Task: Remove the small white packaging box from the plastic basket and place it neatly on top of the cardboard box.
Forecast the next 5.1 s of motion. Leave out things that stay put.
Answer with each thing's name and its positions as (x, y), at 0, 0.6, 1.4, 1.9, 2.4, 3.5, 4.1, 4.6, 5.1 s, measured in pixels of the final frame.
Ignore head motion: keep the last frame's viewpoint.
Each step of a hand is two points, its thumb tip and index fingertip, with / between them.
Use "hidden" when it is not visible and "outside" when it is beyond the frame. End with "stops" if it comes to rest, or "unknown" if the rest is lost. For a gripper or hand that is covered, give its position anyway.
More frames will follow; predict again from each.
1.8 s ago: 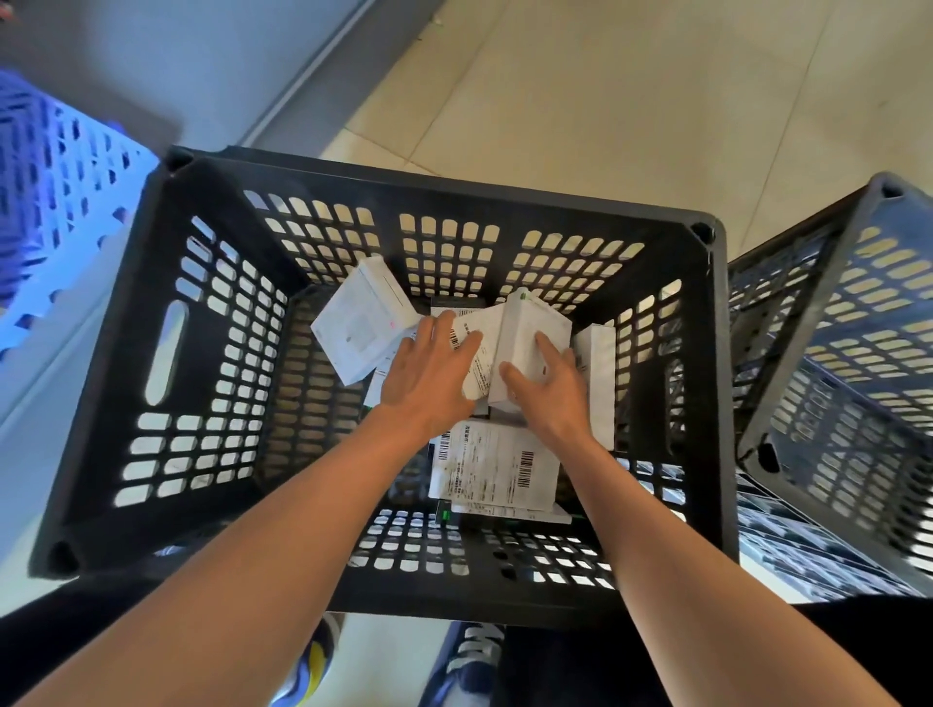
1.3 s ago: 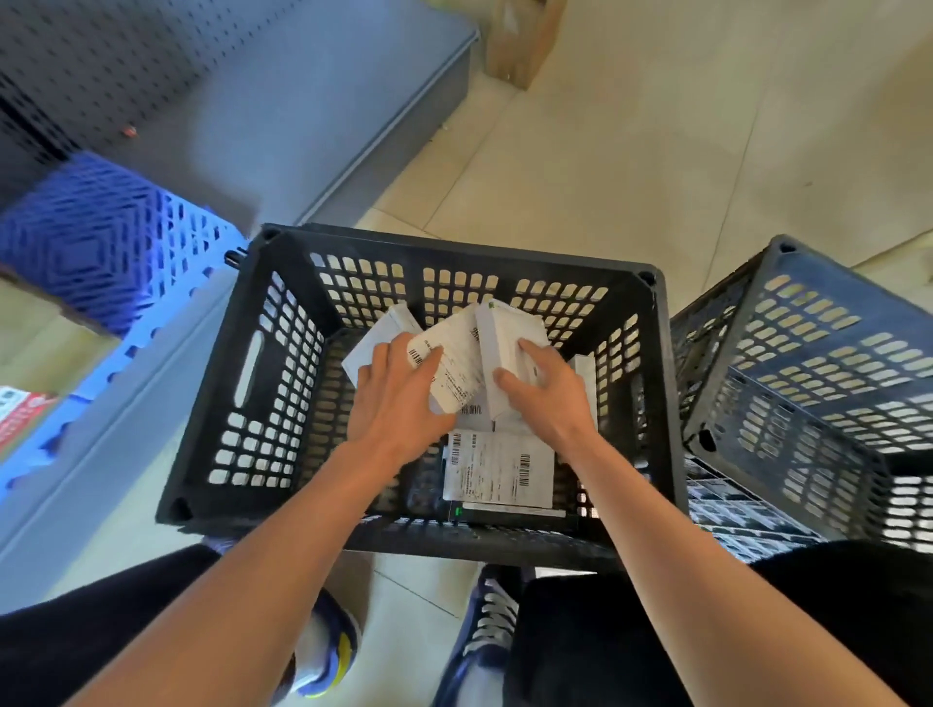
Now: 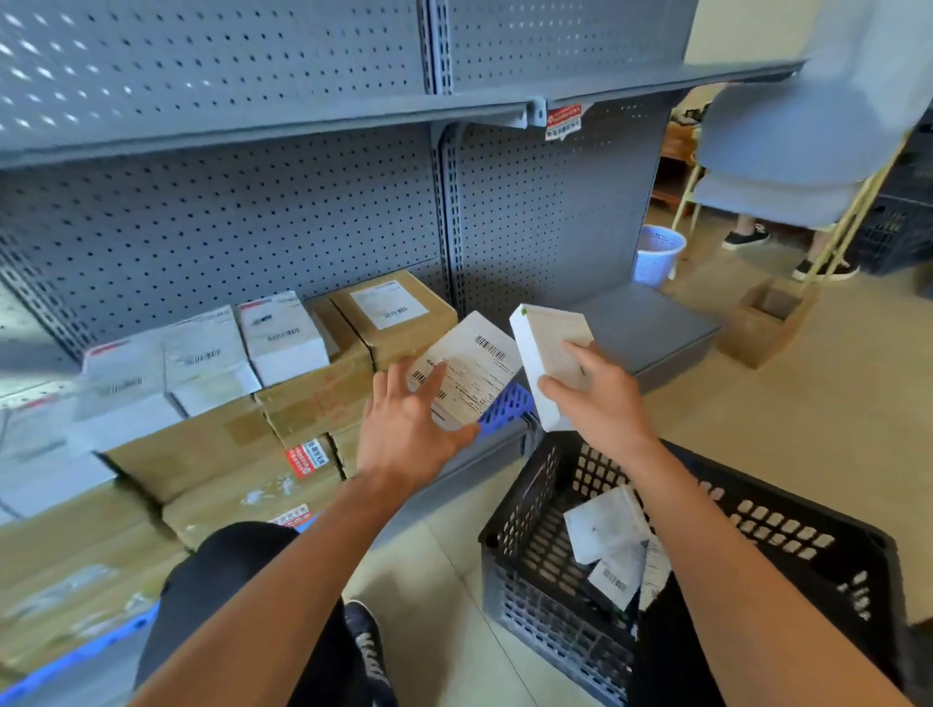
small white box with barcode label: (466, 369) (324, 348) (365, 293) (369, 299) (368, 305) (340, 305) (328, 297) stops
small white box with green corner dot: (555, 363) (402, 340) (424, 303) (426, 311) (423, 317) (417, 314) (396, 319) (396, 309) (378, 287)
left hand: (481, 424)/(440, 359) (353, 400)/(309, 347) (397, 323)/(354, 293) (400, 328)/(358, 303) (373, 338)/(368, 316) (333, 349)/(352, 315) (358, 345)/(365, 303) (374, 328)/(375, 302) (373, 304)/(378, 304)
right hand: (543, 378)/(562, 345) (398, 356)/(421, 327) (416, 320)/(436, 298) (416, 328)/(436, 308) (417, 334)/(436, 312) (415, 333)/(435, 313) (404, 335)/(412, 310) (423, 293)/(428, 269) (416, 327)/(423, 276)

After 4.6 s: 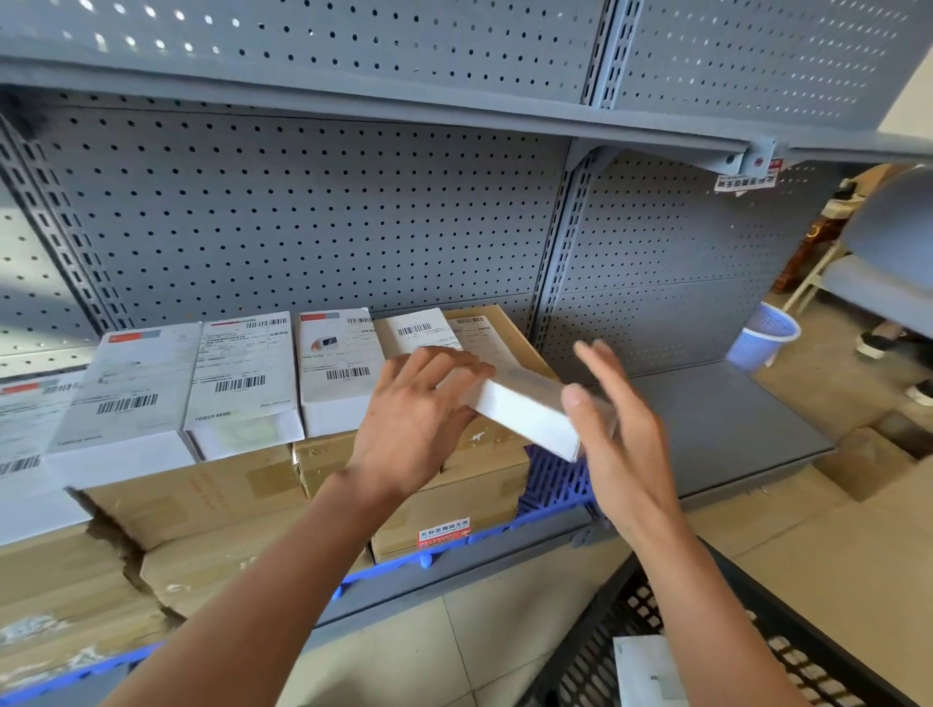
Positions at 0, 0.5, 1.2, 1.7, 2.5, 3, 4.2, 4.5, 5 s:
small white box with green corner dot: (534, 410) (509, 366) (501, 358) (529, 351) (489, 342) stops
left hand: (473, 403)/(482, 367) (486, 376)/(489, 375) (474, 378)/(474, 379) (458, 413)/(462, 374) (452, 423)/(453, 387) (452, 421)/(452, 384) (730, 595)/(723, 558) (797, 645)/(788, 616) outside/(853, 699)
right hand: (573, 390)/(573, 345) (530, 415)/(561, 351) (471, 429)/(505, 379) (510, 392)/(530, 365) (500, 372)/(493, 350) (505, 379)/(495, 349) (780, 626)/(760, 599) outside outside

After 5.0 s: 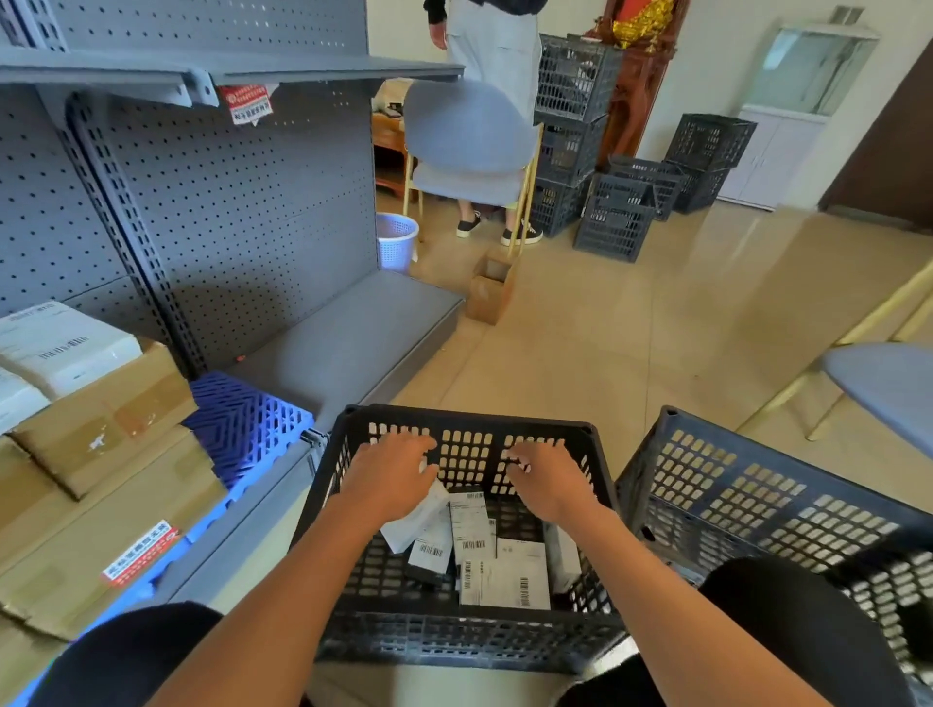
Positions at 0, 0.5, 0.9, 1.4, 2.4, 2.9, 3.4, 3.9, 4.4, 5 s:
small white box with plain face and labeled back: (415, 519) (415, 519) (415, 519) (412, 503) (419, 511) (402, 500) (317, 528) (85, 565) outside hidden
small white box with barcode label: (504, 577) (504, 577) (504, 577) (496, 585) (495, 516) (476, 470) (412, 480) (224, 489) outside hidden
left hand: (438, 460)/(435, 433) (466, 504)/(462, 489) (456, 523)/(446, 499) (427, 522)/(414, 472) (438, 525)/(414, 472) (427, 490)/(386, 451) (346, 520)/(288, 478) (96, 577)/outside outside unknown
right hand: (514, 463)/(508, 446) (519, 519)/(511, 505) (517, 570)/(493, 538) (518, 616)/(474, 569) (490, 557)/(497, 502) (462, 507)/(479, 446) (400, 516)/(415, 432) (201, 538)/(242, 413) outside unknown

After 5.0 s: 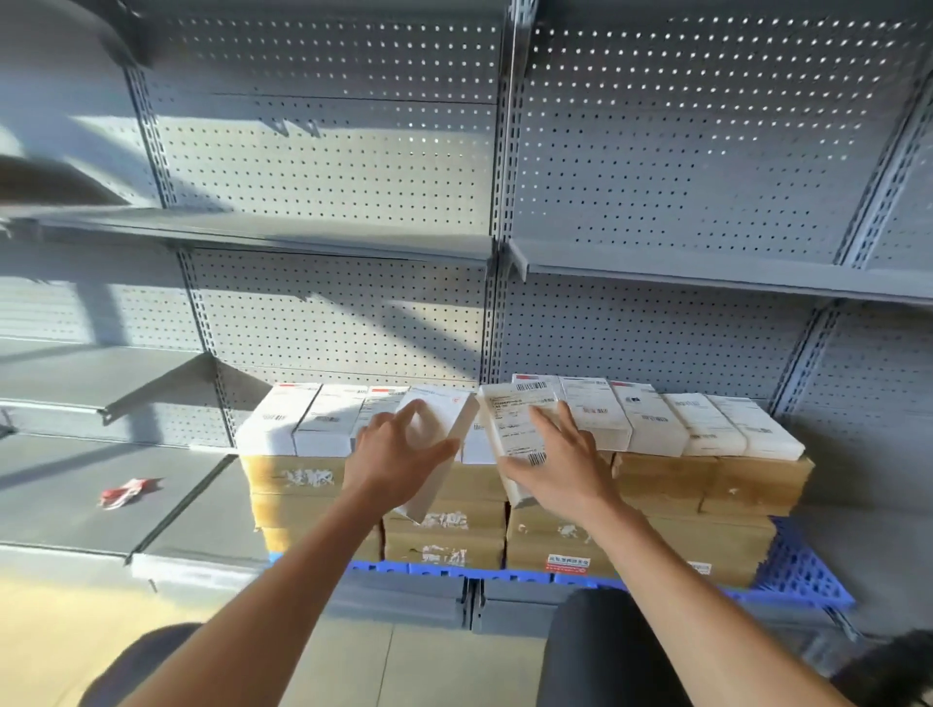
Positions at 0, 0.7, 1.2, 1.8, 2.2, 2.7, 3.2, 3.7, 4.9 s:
small white box with plain face and labeled back: (432, 442) (310, 437) (305, 397) (304, 405) (300, 407) (283, 405) (277, 396) (302, 368) (326, 396)
small white box with barcode label: (522, 436) (374, 400) (338, 364) (335, 367) (329, 368) (310, 369) stops
left hand: (456, 438)/(421, 399) (334, 428)/(300, 406) (323, 397)/(300, 382) (329, 408)/(302, 389) (317, 428)/(300, 399) (292, 425)/(278, 391) (290, 414)/(274, 386) (305, 378)/(295, 364) (298, 397)/(314, 378)
right hand: (501, 457)/(530, 400) (379, 437)/(406, 389) (357, 409)/(384, 374) (349, 405)/(375, 391) (346, 422)/(366, 397) (336, 424)/(346, 398) (326, 423)/(337, 399) (310, 400)/(317, 380) (366, 381)/(365, 357)

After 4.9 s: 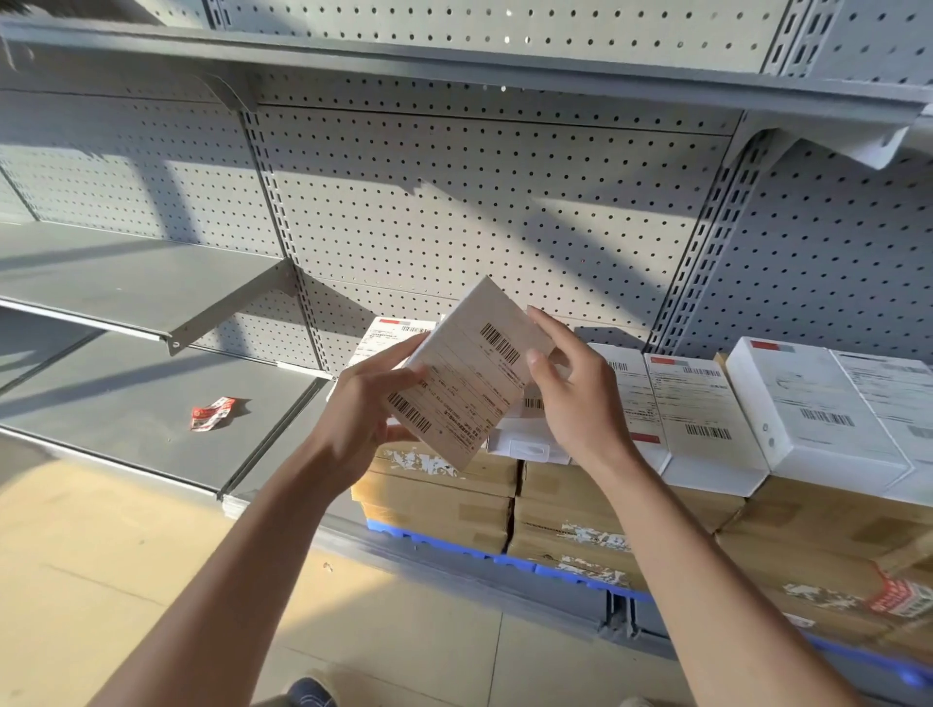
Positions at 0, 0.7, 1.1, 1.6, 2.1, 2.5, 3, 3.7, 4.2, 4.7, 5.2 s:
small white box with plain face and labeled back: (466, 372) (483, 329) (445, 333) (433, 358) (424, 333) (385, 355) (380, 355) stops
small white box with barcode label: (528, 404) (528, 404) (528, 404) (528, 404) (528, 404) (528, 404) (444, 354) (451, 355) (454, 357) (459, 365) (459, 365)
left hand: (424, 372)/(448, 339) (444, 364)/(403, 313) (416, 360)/(389, 301) (394, 342)/(367, 313) (398, 354)/(386, 323) (341, 369)/(355, 345) (396, 399)/(412, 379) (395, 418)/(400, 377) (398, 414)/(398, 376) (469, 428)/(464, 376) (658, 520)/(633, 448)
right hand: (533, 351)/(530, 306) (543, 359)/(563, 338) (509, 367)/(534, 324) (454, 456)/(467, 346) (405, 395)/(442, 334) (429, 415)/(404, 372) (461, 401)/(459, 365) (466, 412)/(450, 375) (445, 412)/(445, 377) (527, 432)/(525, 396) (752, 528)/(735, 469)

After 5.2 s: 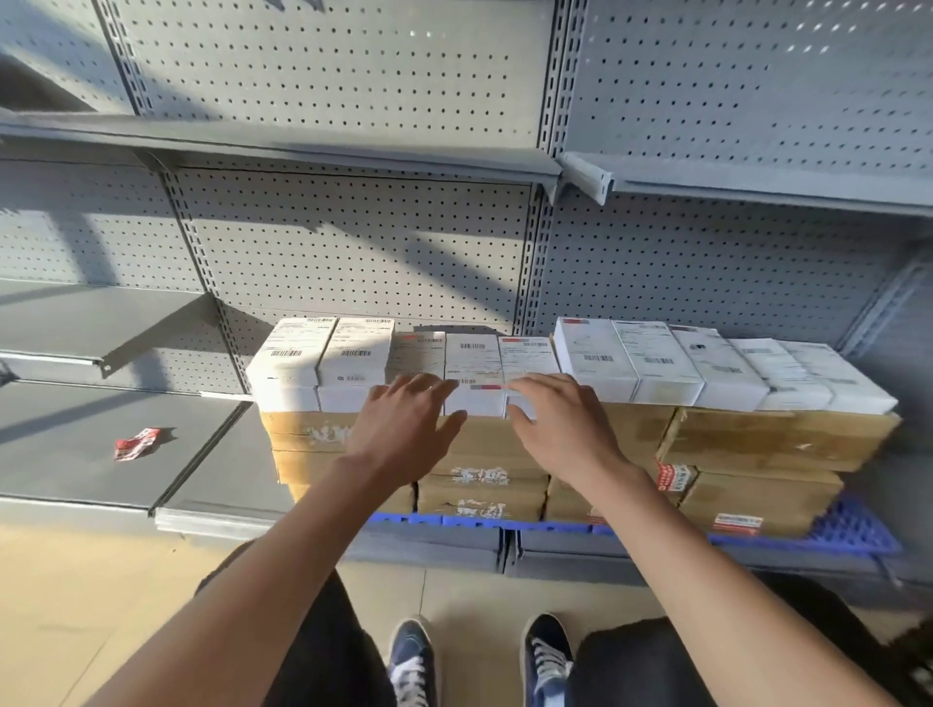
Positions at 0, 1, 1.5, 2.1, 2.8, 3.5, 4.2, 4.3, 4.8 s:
left hand: (464, 405)/(455, 372) (912, 542)/(892, 489) outside outside outside outside outside outside outside
right hand: (513, 401)/(511, 375) outside outside outside outside outside outside outside outside

